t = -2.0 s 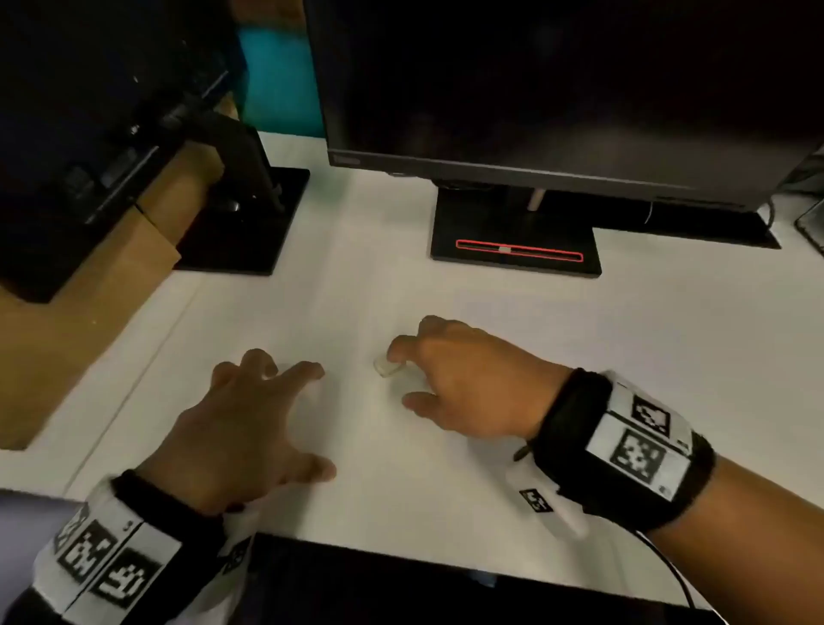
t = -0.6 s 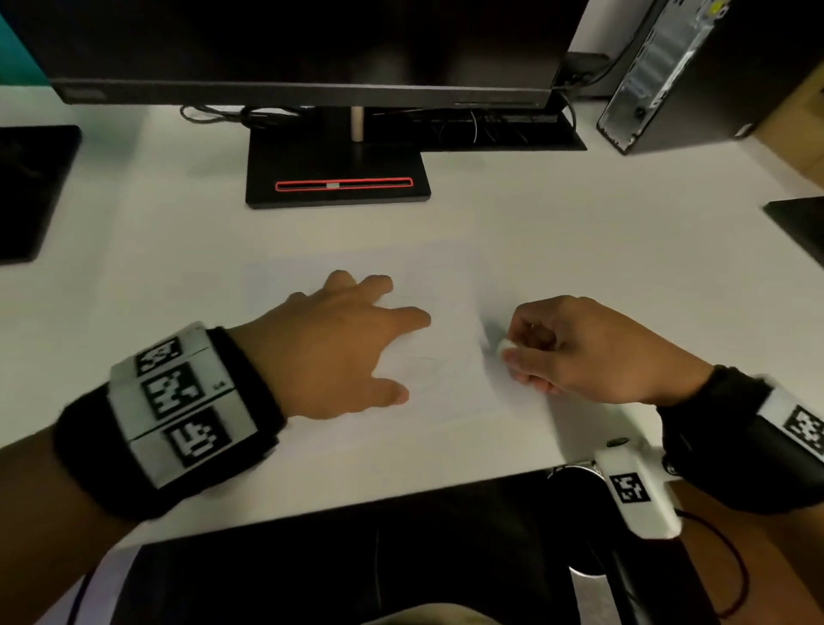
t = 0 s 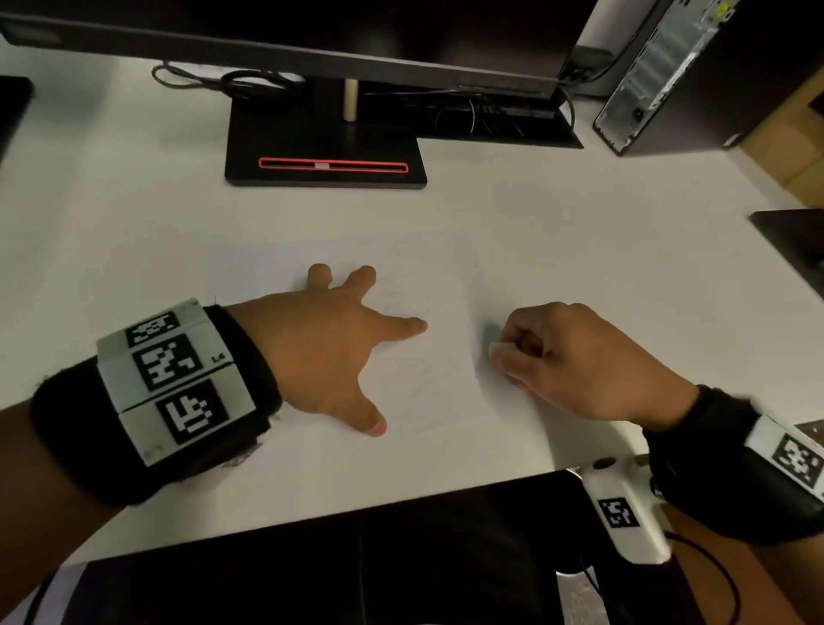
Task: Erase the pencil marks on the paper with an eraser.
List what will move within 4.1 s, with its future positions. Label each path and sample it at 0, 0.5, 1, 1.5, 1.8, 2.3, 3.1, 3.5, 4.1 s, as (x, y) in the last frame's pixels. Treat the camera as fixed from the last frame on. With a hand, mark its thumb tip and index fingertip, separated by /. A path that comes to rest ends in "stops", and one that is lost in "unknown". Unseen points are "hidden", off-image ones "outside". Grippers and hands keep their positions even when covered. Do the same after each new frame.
small white eraser: (496, 349) (502, 341) hidden hidden hidden (477, 351) (473, 348) (463, 335) (455, 339)
white paper sheet with pencil marks: (357, 339) (357, 339) (355, 393) (350, 336) stops
left hand: (387, 429)/(427, 319) (371, 438)/(434, 331) (394, 416)/(447, 321) (351, 389)/(448, 329) (365, 428)/(445, 329) (363, 426)/(444, 328) (360, 429)/(442, 329) (359, 429)/(424, 305) (361, 430)/(419, 301)
right hand: (496, 347)/(517, 370) (502, 338)/(520, 364) (483, 365)/(510, 386) (465, 371)/(500, 389) (460, 374)/(497, 388) (474, 353)/(508, 371) (468, 349)/(505, 366) (457, 338)/(494, 353) (450, 342)/(491, 354)

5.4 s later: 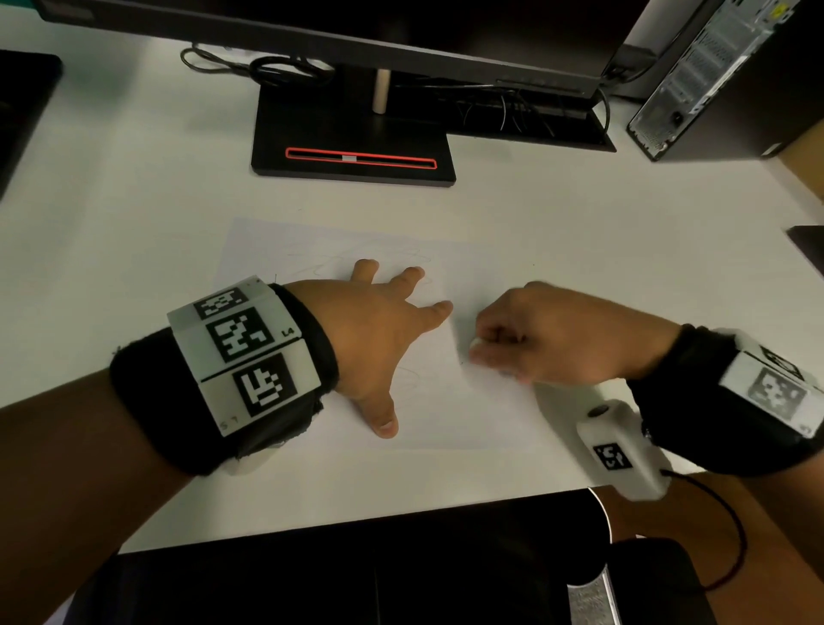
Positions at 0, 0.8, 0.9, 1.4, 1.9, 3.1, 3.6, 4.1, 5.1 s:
small white eraser: (476, 344) (462, 365) (482, 334) (463, 342) hidden hidden hidden hidden hidden
left hand: (382, 433)/(444, 304) (382, 434)/(444, 304) (381, 432)/(443, 304) (385, 431)/(428, 288) (383, 432)/(428, 291) (384, 432)/(418, 281) stops
right hand: (470, 344)/(513, 353) (459, 363)/(502, 368) (476, 333)/(517, 342) (459, 339)/(503, 347) (474, 305)/(513, 316) (458, 295)/(495, 310) (455, 299)/(490, 318) (441, 310)/(477, 330) (453, 278)/(480, 305)

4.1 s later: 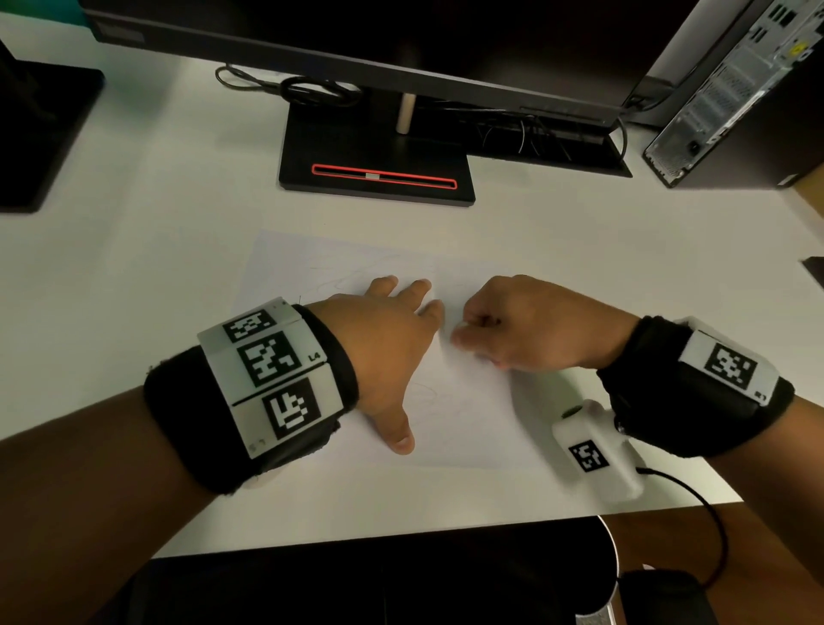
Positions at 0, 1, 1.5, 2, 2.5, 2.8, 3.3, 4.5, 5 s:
left hand: (401, 448)/(434, 300) (400, 448)/(434, 298) (403, 446)/(434, 294) (405, 447)/(417, 289) stops
right hand: (459, 328)/(494, 349) (471, 297)/(497, 324) (453, 306)/(485, 332) (452, 307)/(482, 331) (461, 323)/(501, 345) (459, 340)/(500, 359) (466, 336)/(505, 356) (462, 390)/(512, 405) (481, 374)/(529, 395)

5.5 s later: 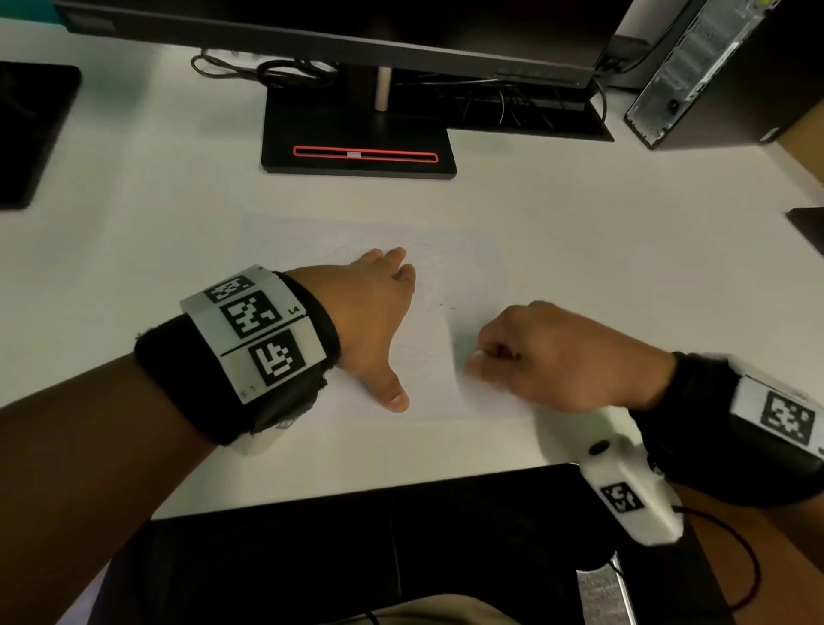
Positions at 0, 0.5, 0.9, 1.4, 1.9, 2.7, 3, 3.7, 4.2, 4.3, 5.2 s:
small white eraser: (493, 329) (511, 322) (527, 316) (565, 286) (564, 274) (561, 221) (489, 229) (481, 367) hidden hidden hidden
left hand: (401, 408)/(405, 262) (400, 406)/(406, 261) (401, 405)/(405, 259) (373, 397)/(403, 260) (359, 409)/(396, 271) (360, 413)/(382, 262) (360, 413)/(373, 256) (385, 438)/(428, 300) stops
right hand: (467, 353)/(517, 369) (470, 366)/(520, 382) (519, 306)/(521, 321) (555, 285)/(555, 303) (556, 273)/(547, 288) (557, 219)/(553, 233) (489, 227)/(466, 241) (481, 378)/(508, 382) (466, 360)/(504, 391) (444, 392)/(483, 424) (450, 377)/(481, 413)

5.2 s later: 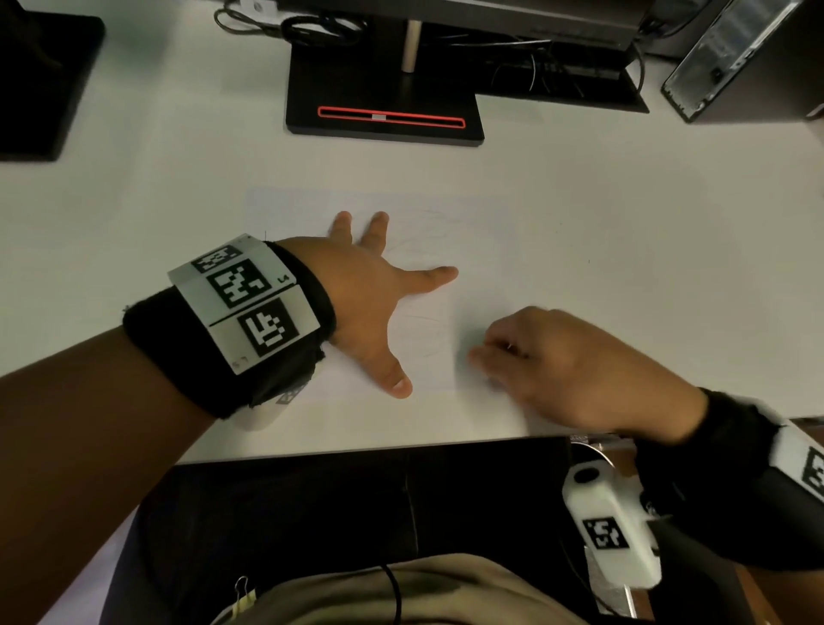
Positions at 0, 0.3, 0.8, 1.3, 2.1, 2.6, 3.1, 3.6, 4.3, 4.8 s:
left hand: (408, 396)/(451, 263) (407, 397)/(451, 265) (408, 397)/(451, 263) (407, 398)/(451, 265) (406, 398)/(450, 263) (405, 398)/(449, 263) (405, 398)/(449, 263) (405, 399)/(448, 264) (399, 402)/(431, 244) (399, 401)/(421, 244)
right hand: (473, 343)/(503, 380) (481, 329)/(510, 367) (465, 326)/(494, 362) (456, 334)/(490, 365) (459, 314)/(495, 342) (459, 301)/(501, 328) (452, 315)/(500, 334) (444, 304)/(486, 325) (451, 292)/(496, 316) (444, 297)/(487, 319)

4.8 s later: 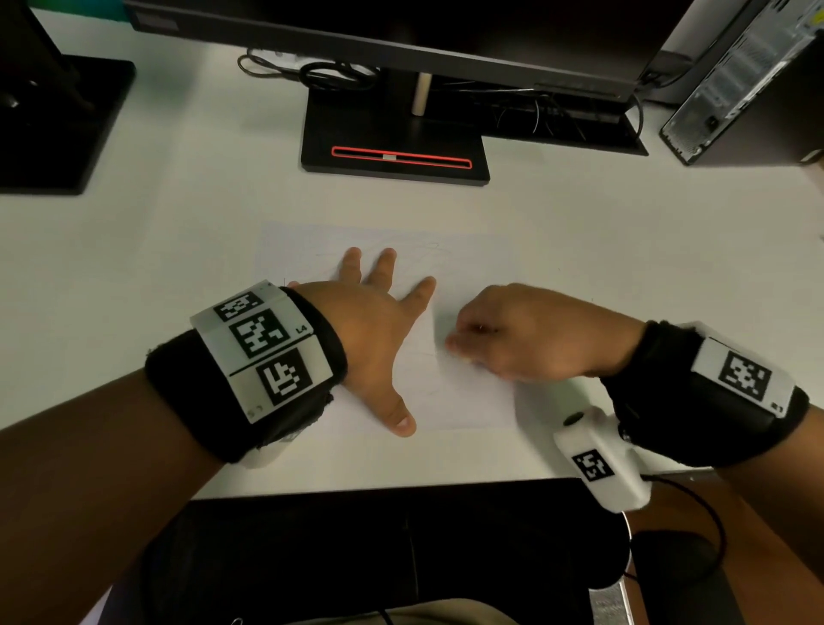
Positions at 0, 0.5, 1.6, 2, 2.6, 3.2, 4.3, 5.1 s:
left hand: (403, 440)/(427, 281) (402, 440)/(427, 281) (402, 438)/(426, 281) (403, 439)/(427, 280) (403, 438)/(427, 281) (402, 439)/(422, 275) (403, 437)/(411, 272) (402, 438)/(406, 270)
right hand: (450, 334)/(491, 357) (464, 304)/(496, 335) (447, 311)/(485, 335) (466, 296)/(501, 322) (465, 282)/(500, 308) (454, 284)/(490, 310) (432, 304)/(474, 330) (437, 278)/(475, 306)

